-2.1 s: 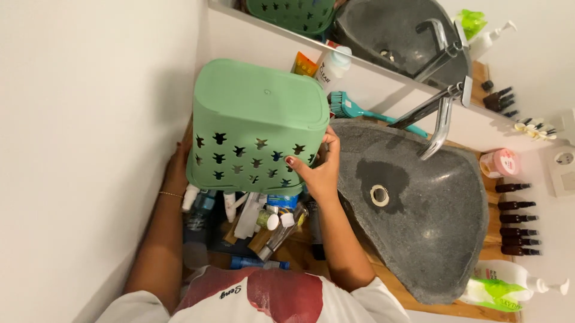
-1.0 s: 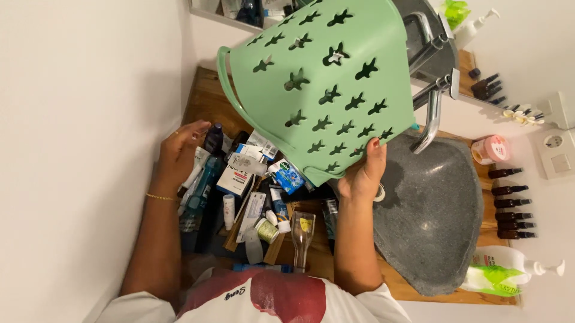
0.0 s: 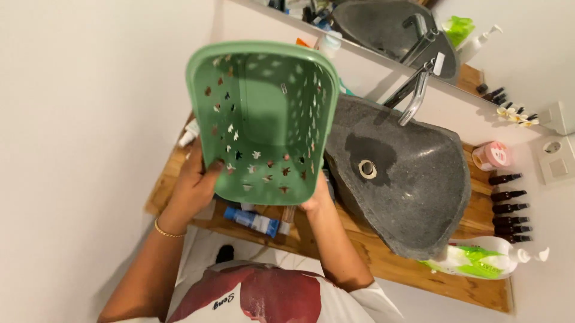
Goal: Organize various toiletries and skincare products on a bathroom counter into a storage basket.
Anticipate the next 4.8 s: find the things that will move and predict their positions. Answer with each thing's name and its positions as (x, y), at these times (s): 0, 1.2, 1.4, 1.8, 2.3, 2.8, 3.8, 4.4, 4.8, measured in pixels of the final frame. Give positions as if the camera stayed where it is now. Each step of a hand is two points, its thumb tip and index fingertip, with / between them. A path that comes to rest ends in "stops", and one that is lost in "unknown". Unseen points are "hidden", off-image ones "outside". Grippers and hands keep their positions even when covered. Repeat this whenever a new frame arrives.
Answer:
green plastic basket: (263, 121) outside outside outside outside outside outside (212, 310) (211, 309)
blue face wash tube: (252, 221) (250, 218) (252, 218) (241, 276) (208, 317) (160, 314) (182, 309) stops
white printed sachet: (249, 167) (249, 167) (249, 167) (249, 167) (249, 167) (249, 167) (249, 167) (256, 176) (264, 184)
left hand: (225, 164)/(218, 127) outside outside outside outside outside outside outside outside
right hand: (309, 150)/(283, 150) (267, 227)/(263, 216) (273, 225)/(269, 218) (246, 244)/(247, 247) (202, 277)/(202, 279) (145, 306)/(149, 298) (235, 209)/(232, 209) (261, 166)/(253, 164) (275, 193)/(260, 166)

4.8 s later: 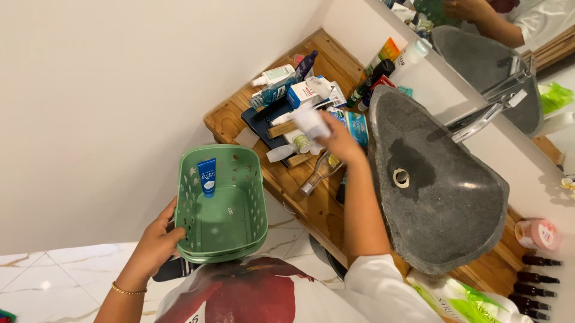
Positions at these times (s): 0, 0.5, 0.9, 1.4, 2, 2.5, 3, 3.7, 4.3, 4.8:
white printed sachet: (310, 122) (271, 150) (232, 178) (232, 178) (232, 178) (232, 178) hidden hidden hidden hidden
blue and white carton: (303, 94) (303, 94) (300, 91) (298, 98) (307, 100) (235, 203) (218, 180) stops
clear teal bottle: (272, 93) (272, 93) (272, 93) (272, 93) (272, 93) (272, 93) (272, 93) (258, 94) (208, 198) (197, 188)
left hand: (183, 232)/(184, 195) (187, 233)/(188, 196) (185, 234)/(184, 200) (181, 232)/(182, 197) (185, 224)/(186, 191) (196, 223)/(196, 186) (190, 227)/(186, 196) (187, 233)/(182, 201) (192, 236)/(185, 203) (188, 234)/(180, 202)
right hand: (313, 141)/(312, 114) (228, 178)/(222, 176) (301, 93)/(292, 81) (303, 99)/(289, 85) (303, 117)/(308, 91) (245, 214)/(238, 185) (272, 140)/(272, 131) (263, 106)/(279, 77) (204, 201)/(217, 209) (262, 118)/(253, 112)

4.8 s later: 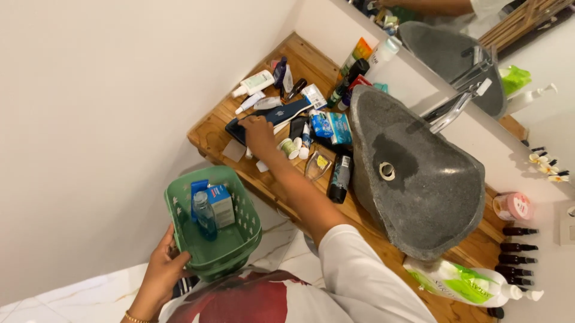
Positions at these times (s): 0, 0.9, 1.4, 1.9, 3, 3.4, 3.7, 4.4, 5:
green plastic basket: (213, 222) (195, 217) (201, 217) (198, 223) (206, 209) (203, 207) (206, 205) (202, 205) (195, 208)
long black comb: (235, 127) (254, 95) (230, 114) stops
white spray bottle: (254, 83) (254, 83) (254, 83) (246, 86) (178, 209) (171, 199) stops
dark purple bottle: (279, 72) (279, 72) (279, 72) (279, 72) (279, 72) (279, 72) (279, 72) (279, 72) (260, 80)
left hand: (189, 254)/(176, 222) (169, 247)/(157, 217) (173, 253)/(158, 223) (175, 261)/(156, 234) (182, 239)/(169, 208) (180, 237)/(168, 207) (184, 238)/(168, 207) (178, 244)/(161, 211) (172, 244)/(153, 215)
right hand: (248, 127)/(239, 122) (284, 81)/(284, 82) (293, 87)/(292, 85) (261, 85)/(249, 78) (183, 216)/(178, 205) (170, 193)/(170, 176) (180, 181)/(169, 174) (225, 93)/(224, 88) (274, 54)/(279, 59)

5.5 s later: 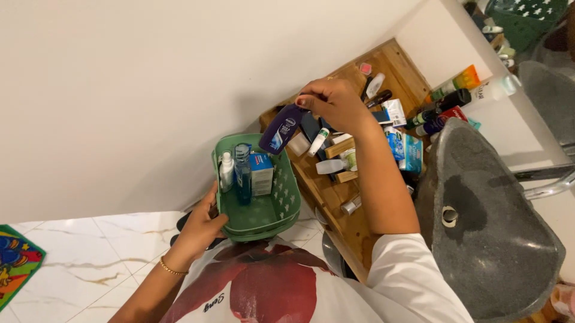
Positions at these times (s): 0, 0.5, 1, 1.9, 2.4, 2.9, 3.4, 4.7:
dark purple bottle: (281, 128) (272, 144) (247, 203) (248, 182) stops
bunch of slim brown and navy boxes: (340, 148) (340, 148) (340, 148) (337, 147) (366, 143) (364, 162) (340, 129) (298, 191)
left hand: (227, 216)/(218, 181) (227, 221)/(220, 185) (230, 221)/(223, 187) (220, 223)/(216, 190) (223, 217)/(221, 181) (223, 212)/(221, 177) (229, 219)/(224, 183) (236, 224)/(227, 184)
right hand: (300, 99)/(298, 100) (285, 116)/(284, 111) (235, 194)/(242, 185) (345, 147)/(339, 137) (369, 152)/(361, 138) (361, 169)/(355, 157) (302, 127)/(312, 115) (284, 193)/(289, 169)

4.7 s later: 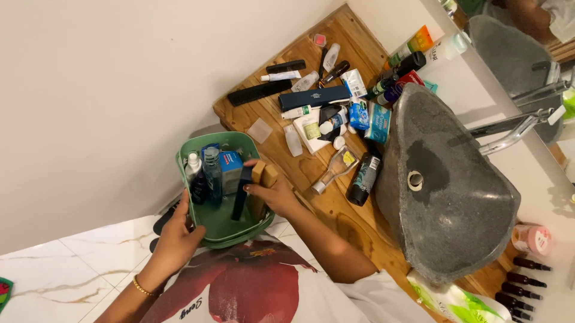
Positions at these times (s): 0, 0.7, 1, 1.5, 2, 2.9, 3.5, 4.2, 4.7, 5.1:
green plastic basket: (226, 189) (228, 190) (232, 190) (225, 183) (222, 180) (221, 181) (215, 184) (216, 178) stops
bunch of slim brown and navy boxes: (254, 189) (256, 192) (258, 200) (259, 195) (256, 154) stops
long navy box: (314, 97) (314, 97) (314, 97) (314, 97) (314, 97) (314, 97) (311, 99) (262, 187) (252, 179) (252, 179)
black deodorant bottle: (364, 179) (364, 179) (364, 179) (364, 179) (372, 167) (227, 183) (230, 175) stops
left hand: (201, 229)/(185, 188) (202, 235)/(185, 191) (206, 232)/(188, 188) (199, 224)/(182, 184) (197, 222)/(182, 180) (195, 223)/(179, 183) (190, 225)/(172, 185) (196, 220)/(177, 180) stops
right hand: (247, 189)/(249, 163) (263, 188)/(263, 175) (263, 190)/(260, 172) (257, 171)/(251, 157) (348, 180)/(364, 166) (229, 194)/(220, 189) (313, 104)/(292, 89) (264, 201)/(246, 178) (287, 163)/(279, 147) (311, 145)/(318, 140)

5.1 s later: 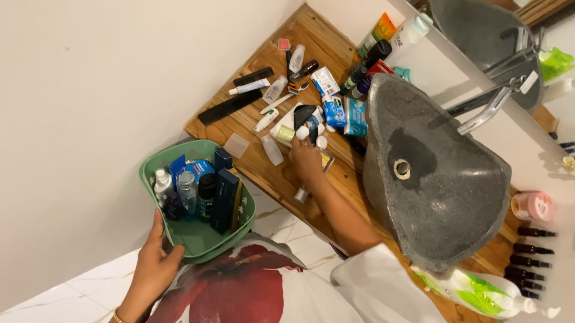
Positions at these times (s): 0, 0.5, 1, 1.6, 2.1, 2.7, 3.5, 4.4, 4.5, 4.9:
white tissue pack: (288, 127) (296, 128) (214, 206) (213, 250) (197, 252) stops
small frosted bottle: (271, 150) (271, 150) (271, 150) (271, 150) (271, 150) (271, 150) (271, 150) (241, 181) (216, 210) hidden
left hand: (181, 247)/(155, 210) (184, 245)/(156, 209) (184, 251)/(160, 212) (194, 254)/(167, 215) (194, 255)/(167, 216) (189, 254)/(164, 216) (186, 251)/(160, 213) (182, 255)/(156, 215) (183, 255)/(158, 216) (186, 255)/(160, 218)
right hand: (292, 149)/(298, 143) (327, 123)/(319, 115) (245, 192)/(236, 171) (246, 225)/(239, 231) (216, 235)/(203, 225) (222, 214)/(224, 209) (210, 237)/(209, 231) (252, 185)/(244, 170) (224, 215)/(214, 203) (200, 235)/(201, 234)

